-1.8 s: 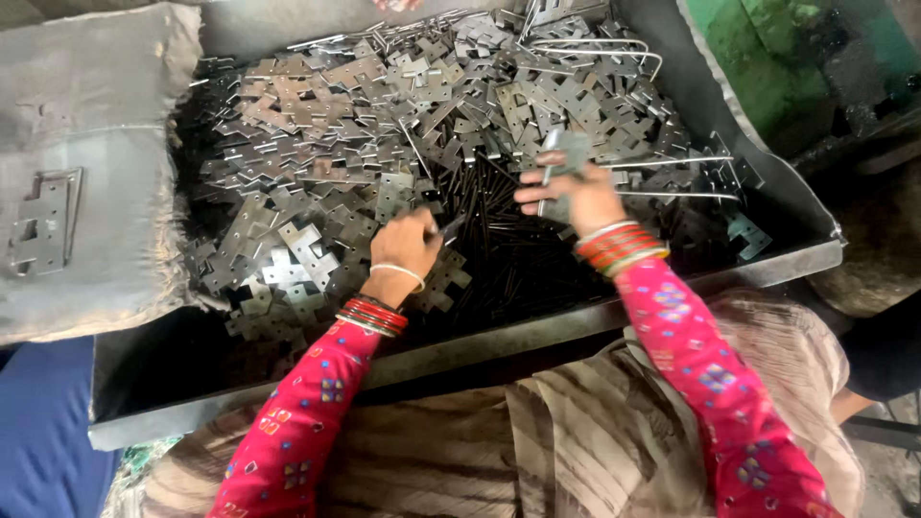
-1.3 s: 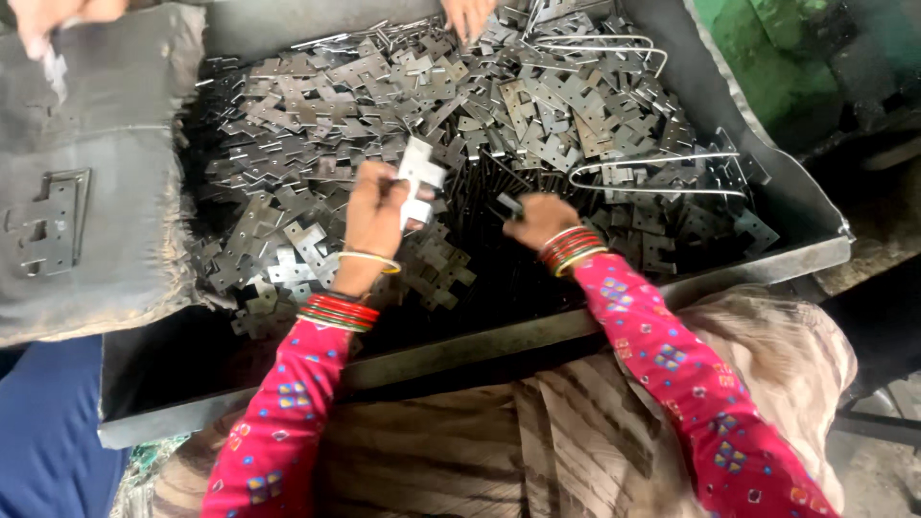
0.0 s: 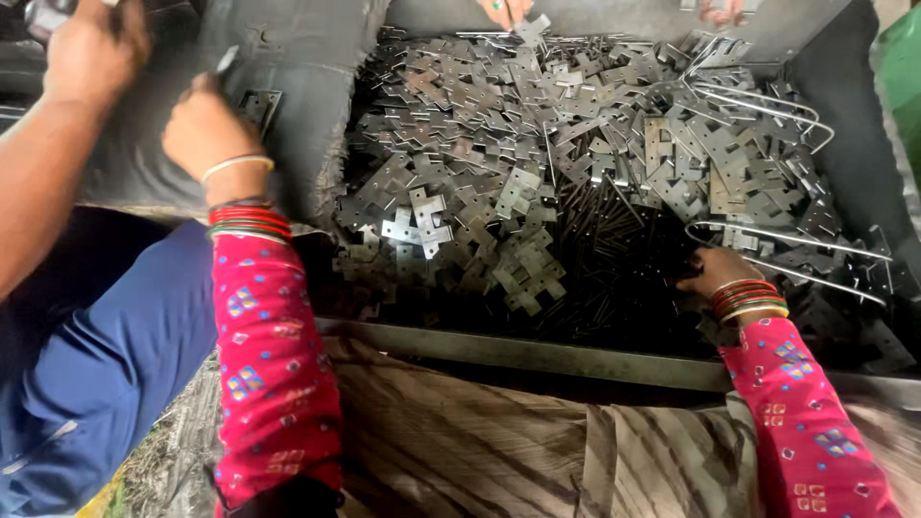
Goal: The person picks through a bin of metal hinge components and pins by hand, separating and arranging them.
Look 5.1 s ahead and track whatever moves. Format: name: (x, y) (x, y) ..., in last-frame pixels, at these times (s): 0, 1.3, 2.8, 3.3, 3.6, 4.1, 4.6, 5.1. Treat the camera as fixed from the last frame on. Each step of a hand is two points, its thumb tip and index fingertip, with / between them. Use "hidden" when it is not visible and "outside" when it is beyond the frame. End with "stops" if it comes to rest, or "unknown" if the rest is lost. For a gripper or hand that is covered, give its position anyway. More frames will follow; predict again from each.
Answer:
notched steel hinge leaf: (226, 63) (208, 129) stops
notched steel hinge leaf: (223, 69) (229, 126) (229, 126) hidden hidden hidden hidden hidden
notched steel hinge leaf: hidden (623, 237) (519, 126) (224, 47) (229, 78) (237, 132) stops
notched steel hinge leaf: hidden hidden (507, 132) (222, 52) (228, 81) (237, 132) stops
notched steel hinge leaf: hidden hidden hidden hidden (651, 256) (763, 160) (602, 245) (594, 260)
left hand: (222, 108)/(220, 92) (538, 281)/(534, 269) (492, 130)/(499, 119) (210, 77)/(205, 65) (223, 78)/(211, 72) (539, 243)/(534, 240) (539, 251)/(544, 239) (537, 252)/(528, 249)
right hand: (681, 286)/(697, 264) (608, 248)/(621, 256) (637, 216)/(643, 215) (645, 245)/(677, 239) (646, 239)/(679, 233) (788, 199)/(798, 183) (592, 255)/(608, 249) (592, 280)/(602, 264)

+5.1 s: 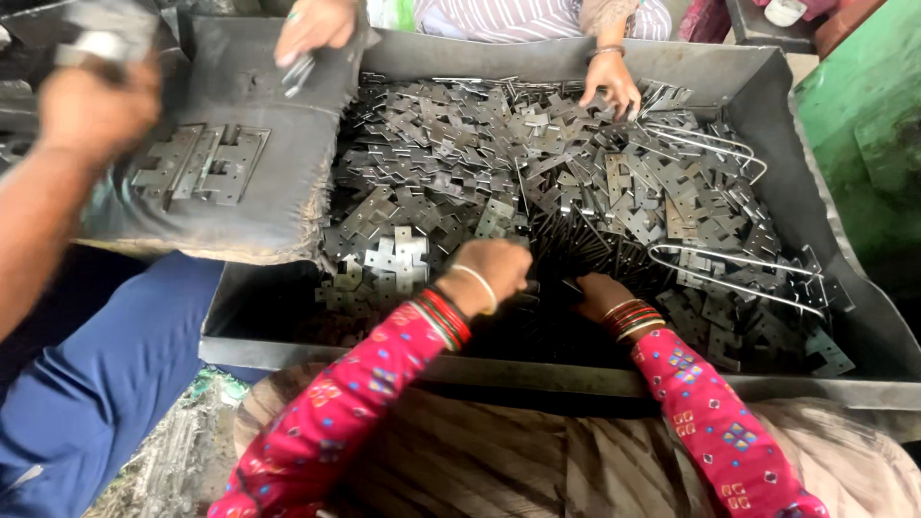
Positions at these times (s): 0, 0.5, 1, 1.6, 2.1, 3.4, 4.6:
notched steel hinge leaf: (573, 286) (667, 263) (630, 285) (623, 274) (545, 245) (265, 151) hidden
notched steel hinge leaf: hidden hidden (530, 258) (532, 210) (541, 244) (265, 151) hidden
notched steel hinge leaf: (525, 281) (537, 328) (537, 328) (537, 328) (537, 328) (551, 333) (535, 217)
notched steel hinge leaf: hidden hidden hidden hidden hidden (810, 245) (675, 273)
left hand: (521, 278)/(513, 276) (505, 202)/(501, 177) (529, 277)/(528, 263) (528, 210)/(533, 200) (531, 253)/(541, 233) (544, 323)/(542, 305) (526, 212)/(536, 209)
right hand: (572, 306)/(581, 290) (676, 228)/(664, 235) (616, 257)/(605, 257) (614, 255)/(592, 251) (610, 312)/(618, 295) (848, 242)/(811, 245) (670, 239)/(654, 239)

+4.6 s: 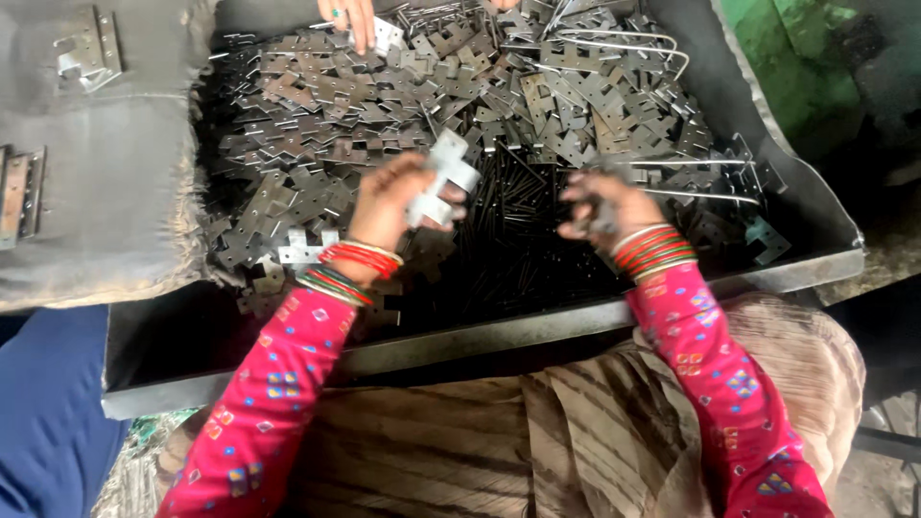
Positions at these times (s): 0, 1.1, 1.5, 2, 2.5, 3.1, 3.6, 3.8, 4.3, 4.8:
notched steel hinge leaf: (443, 178) (172, 176) (75, 175) hidden hidden hidden hidden hidden hidden hidden
notched steel hinge leaf: (602, 209) (238, 183) (80, 172) hidden hidden hidden hidden hidden hidden hidden
notched steel hinge leaf: hidden hidden (648, 173) (504, 230) (595, 166) (479, 206) (154, 86) (135, 111) (90, 172) (90, 172)
tarnished steel hinge leaf: hidden hidden hidden (425, 231) (404, 171) (467, 213) (155, 90) (135, 115) (85, 174) (85, 174)
notched steel hinge leaf: hidden hidden hidden hidden hidden hidden hidden hidden (660, 181) (524, 236)
left hand: (430, 175)/(443, 169) (131, 139)/(70, 115) (387, 243)/(381, 241) (414, 249)/(407, 242) (393, 161)/(393, 156) (466, 232)/(463, 208) (160, 134)/(154, 122) (98, 147)/(89, 139) (430, 235)/(427, 242) (428, 257)/(427, 257)
right hand: (591, 174)/(576, 176) (595, 253)/(611, 238) (687, 145)/(630, 160) (514, 245)/(523, 237) (591, 165)/(583, 165) (499, 213)/(483, 215) (591, 264)/(606, 243) (587, 262)/(601, 246) (720, 149)/(647, 170) (519, 250)/(538, 240)

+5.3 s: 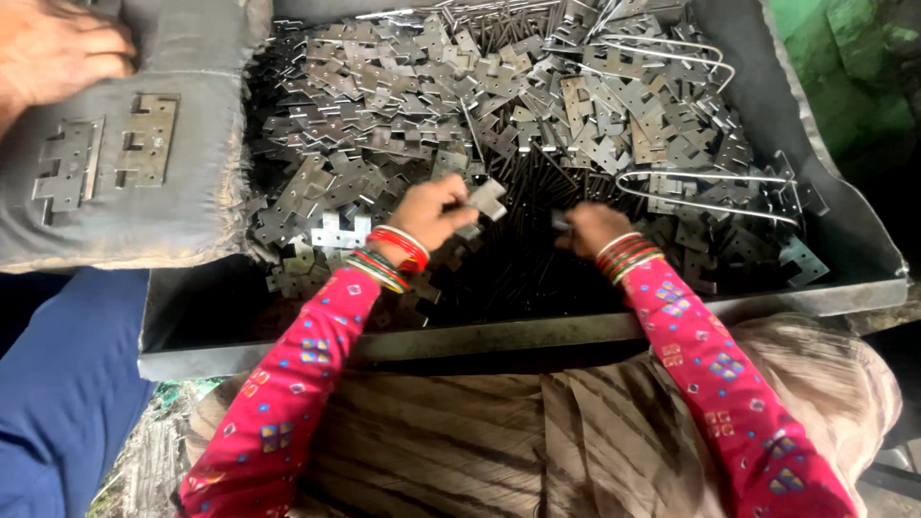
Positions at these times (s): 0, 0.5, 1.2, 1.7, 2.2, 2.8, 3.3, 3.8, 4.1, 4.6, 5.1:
notched steel hinge leaf: (561, 222) (551, 229) (626, 184) (500, 226) (244, 84) (148, 153) (148, 153) (148, 153) (148, 153) (148, 153) hidden
notched steel hinge leaf: (482, 201) (479, 197) (467, 182) (497, 228) (240, 90) (142, 157) stops
notched steel hinge leaf: hidden hidden hidden hidden hidden (644, 217) (714, 192) (544, 240) (615, 201) (527, 218) (313, 95)
notched steel hinge leaf: hidden hidden hidden hidden hidden hidden hidden hidden (465, 244) (519, 226) (310, 100)
left hand: (475, 219)/(462, 207) (472, 202)/(464, 195) (456, 183)/(451, 178) (504, 245)/(496, 217) (264, 141)/(255, 124) (232, 112)/(218, 104) (456, 257)/(455, 263) (444, 245)/(442, 243) (464, 268)/(449, 250) (523, 249)/(517, 227) (300, 140)/(293, 124)
right hand: (557, 241)/(567, 226) (556, 250)/(569, 234) (589, 193)/(589, 190) (523, 204)/(494, 229) (615, 229)/(641, 212) (630, 216)/(637, 201) (711, 169)/(695, 149) (550, 253)/(554, 238) (588, 208)/(588, 205) (560, 208)/(538, 217) (609, 234)/(636, 225)

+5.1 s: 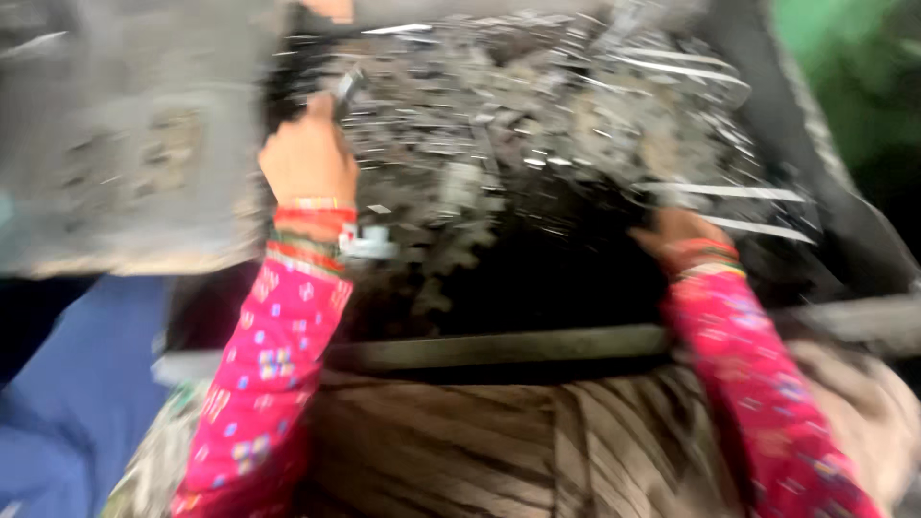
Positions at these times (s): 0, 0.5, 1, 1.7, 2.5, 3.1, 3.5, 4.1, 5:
notched steel hinge leaf: hidden (678, 261) (702, 206) (572, 235) (570, 239) (504, 202) (498, 188) hidden hidden
notched steel hinge leaf: hidden hidden hidden (513, 243) (531, 220) (500, 201) (495, 191) hidden hidden
notched steel hinge leaf: hidden hidden hidden hidden hidden hidden hidden (649, 247) (700, 227)
left hand: (330, 135)/(324, 119) (275, 111)/(244, 88) (469, 248)/(469, 250) (497, 247)/(497, 236) (542, 242)/(532, 222) (487, 220)/(492, 199) (475, 213)/(480, 188) (164, 128)/(148, 112) (452, 276)/(449, 276)
right hand: (633, 241)/(661, 232) (648, 251)/(682, 237) (724, 177)/(706, 174) (573, 256)/(582, 233) (574, 220)/(556, 224) (696, 200)/(711, 197) (656, 261)/(679, 242) (636, 264)/(647, 251) (721, 189)/(684, 194)

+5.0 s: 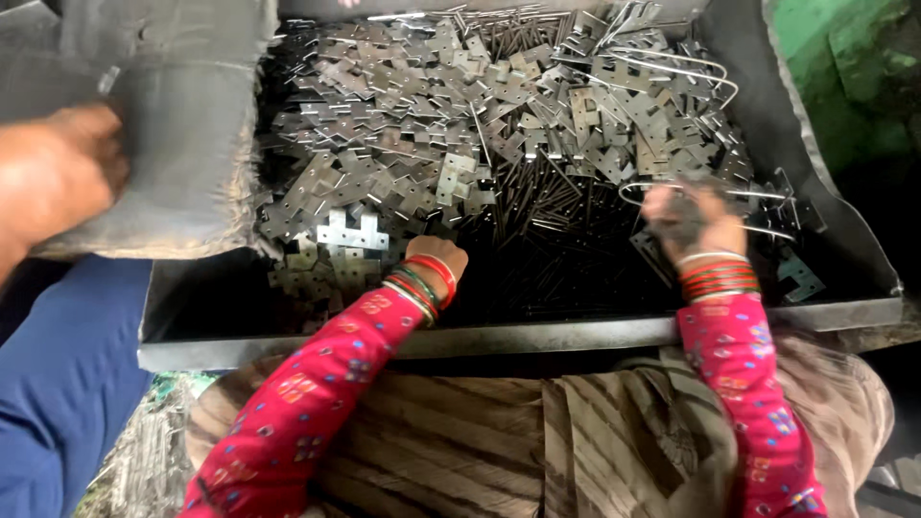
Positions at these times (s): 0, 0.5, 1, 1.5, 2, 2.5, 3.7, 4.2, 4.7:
notched steel hinge leaf: (682, 219) (568, 213) (603, 237) (404, 133) hidden hidden hidden hidden hidden
notched steel hinge leaf: hidden (477, 251) (440, 211) (398, 135) hidden hidden hidden hidden hidden
notched steel hinge leaf: hidden hidden hidden hidden hidden (603, 226) (596, 247) (596, 247) (584, 236)
notched steel hinge leaf: hidden hidden hidden hidden hidden hidden (637, 210) (510, 239) (125, 83)
notched steel hinge leaf: hidden hidden hidden hidden hidden (450, 229) (478, 236) (506, 241) (122, 87)
left hand: (442, 269)/(438, 269) (471, 230)/(471, 225) (458, 190)/(453, 180) (391, 174)/(390, 147) (189, 119)/(144, 73) (462, 252)/(461, 254) (468, 249)/(455, 236) (515, 250)/(508, 230) (139, 123)/(117, 99)
right hand: (702, 183)/(667, 188) (563, 223)/(567, 209) (590, 206)/(574, 209) (547, 241)/(565, 226) (642, 246)/(658, 234) (633, 226)/(631, 225) (627, 206)/(614, 211) (527, 221)/(511, 222) (586, 263)/(595, 234)

